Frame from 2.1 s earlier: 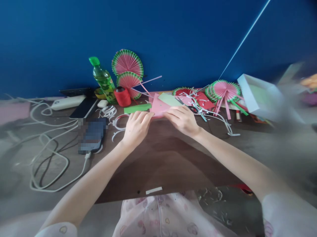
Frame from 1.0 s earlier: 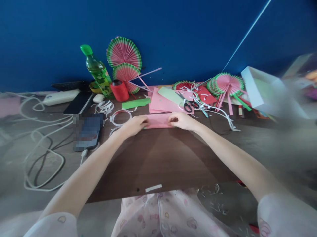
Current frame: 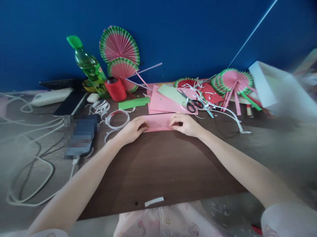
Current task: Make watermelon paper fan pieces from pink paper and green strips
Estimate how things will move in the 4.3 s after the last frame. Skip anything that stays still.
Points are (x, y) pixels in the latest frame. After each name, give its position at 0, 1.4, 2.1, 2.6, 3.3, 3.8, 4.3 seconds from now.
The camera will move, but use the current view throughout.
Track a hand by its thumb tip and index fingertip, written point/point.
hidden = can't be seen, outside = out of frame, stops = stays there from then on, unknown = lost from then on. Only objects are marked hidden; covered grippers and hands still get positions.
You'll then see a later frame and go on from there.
pink paper with green edge strips: (159, 122) (159, 123) (160, 123) (161, 133) stops
left hand: (147, 128)/(148, 129) (150, 129)/(153, 125) (150, 125)/(153, 123) (148, 125)/(152, 124) (145, 125)/(150, 124) (144, 126)/(148, 127) (145, 128)/(146, 131)
right hand: (171, 127)/(171, 129) (168, 131)/(163, 127) (169, 122)/(165, 124) (171, 125)/(166, 125) (175, 125)/(168, 125) (176, 125)/(169, 127) (175, 126)/(172, 131)

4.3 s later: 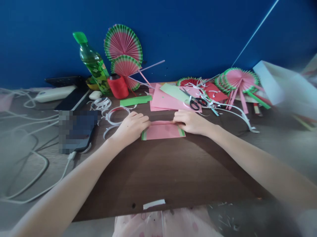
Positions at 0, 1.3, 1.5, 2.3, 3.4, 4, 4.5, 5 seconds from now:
pink paper with green edge strips: (163, 130) (163, 128) (163, 127) (163, 117) (161, 119) stops
left hand: (145, 124)/(147, 127) (154, 121)/(157, 119) (151, 121)/(158, 116) (153, 120)/(154, 121) (149, 121)/(152, 120) (149, 121)/(157, 120) (146, 123)/(156, 124) (149, 124)/(156, 125)
right hand: (177, 122)/(175, 128) (175, 115)/(169, 117) (173, 115)/(169, 118) (173, 118)/(171, 119) (172, 121)/(174, 122) (173, 122)/(164, 121) (175, 123)/(164, 124) (174, 123)/(163, 126)

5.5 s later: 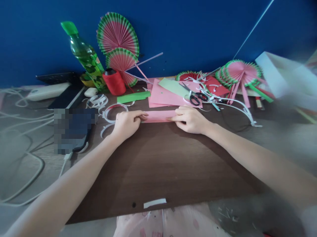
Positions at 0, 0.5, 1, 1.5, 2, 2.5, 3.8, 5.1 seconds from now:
pink paper with green edge strips: (159, 117) (160, 115) (160, 121) (161, 121) stops
left hand: (137, 119)/(147, 116) (147, 114)/(149, 116) (148, 116)/(150, 111) (142, 117)/(150, 113) (147, 117)/(149, 119) (146, 118)/(149, 119) (147, 124)/(151, 121) (147, 124)/(153, 120)
right hand: (175, 120)/(166, 122) (173, 118)/(169, 119) (174, 112)/(170, 113) (174, 114)/(171, 115) (172, 116)/(170, 117) (176, 116)/(171, 117) (177, 117)/(172, 122) (174, 119)/(166, 120)

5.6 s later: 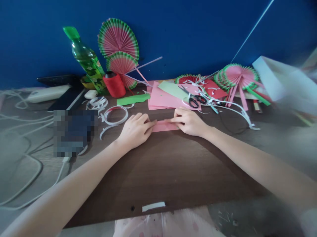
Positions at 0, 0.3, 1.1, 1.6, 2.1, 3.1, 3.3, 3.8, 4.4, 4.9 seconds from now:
left hand: (153, 127)/(156, 122) (152, 124)/(153, 123) (154, 124)/(153, 118) (155, 128)/(153, 124) (149, 123)/(152, 124) (147, 122)/(152, 121) (147, 122)/(152, 121) (146, 123)/(152, 121) (144, 123)/(158, 120) (144, 124)/(158, 125)
right hand: (172, 121)/(166, 123) (171, 121)/(170, 122) (172, 118)/(168, 118) (171, 122)/(170, 125) (173, 121)/(170, 124) (171, 117)/(170, 119) (171, 117)/(171, 119) (171, 117)/(172, 119) (172, 118)/(171, 119) (173, 120)/(162, 125)

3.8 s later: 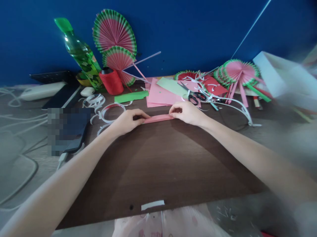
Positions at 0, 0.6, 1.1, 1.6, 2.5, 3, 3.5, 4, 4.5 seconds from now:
left hand: (144, 121)/(150, 118) (142, 121)/(157, 118) (142, 122)/(156, 123) (143, 121)/(153, 118) (146, 116)/(147, 120) (143, 120)/(147, 119) (142, 121)/(143, 123) (142, 121)/(143, 124) (143, 122)/(142, 127)
right hand: (170, 115)/(171, 116) (170, 116)/(170, 117) (171, 117)/(160, 123) (170, 117)/(167, 118) (172, 110)/(169, 113) (173, 116)/(167, 118) (176, 118)/(173, 121) (174, 118)/(174, 122) (174, 118)/(174, 123)

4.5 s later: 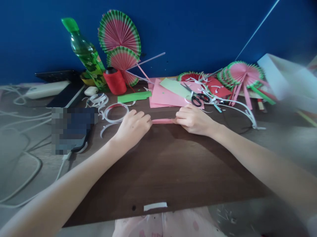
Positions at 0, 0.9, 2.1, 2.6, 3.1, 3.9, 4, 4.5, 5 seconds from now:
pink paper with green edge strips: (163, 121) (162, 119) (164, 120) (163, 119) (164, 118) (164, 115) (164, 115) (167, 79) (175, 77)
left hand: (146, 122)/(145, 127) (144, 118)/(145, 122) (151, 129)/(158, 118) (154, 129)/(158, 118) (154, 130)/(158, 117) (151, 124)/(156, 115) (150, 124)/(155, 114) (148, 123)/(147, 99) (149, 124)/(150, 104)
right hand: (178, 119)/(178, 124) (180, 119)/(176, 122) (177, 121)/(172, 122) (172, 124)/(163, 121) (173, 121)/(168, 121) (169, 120)/(168, 118) (169, 120)/(167, 117) (177, 91)/(175, 87) (173, 103)/(169, 101)

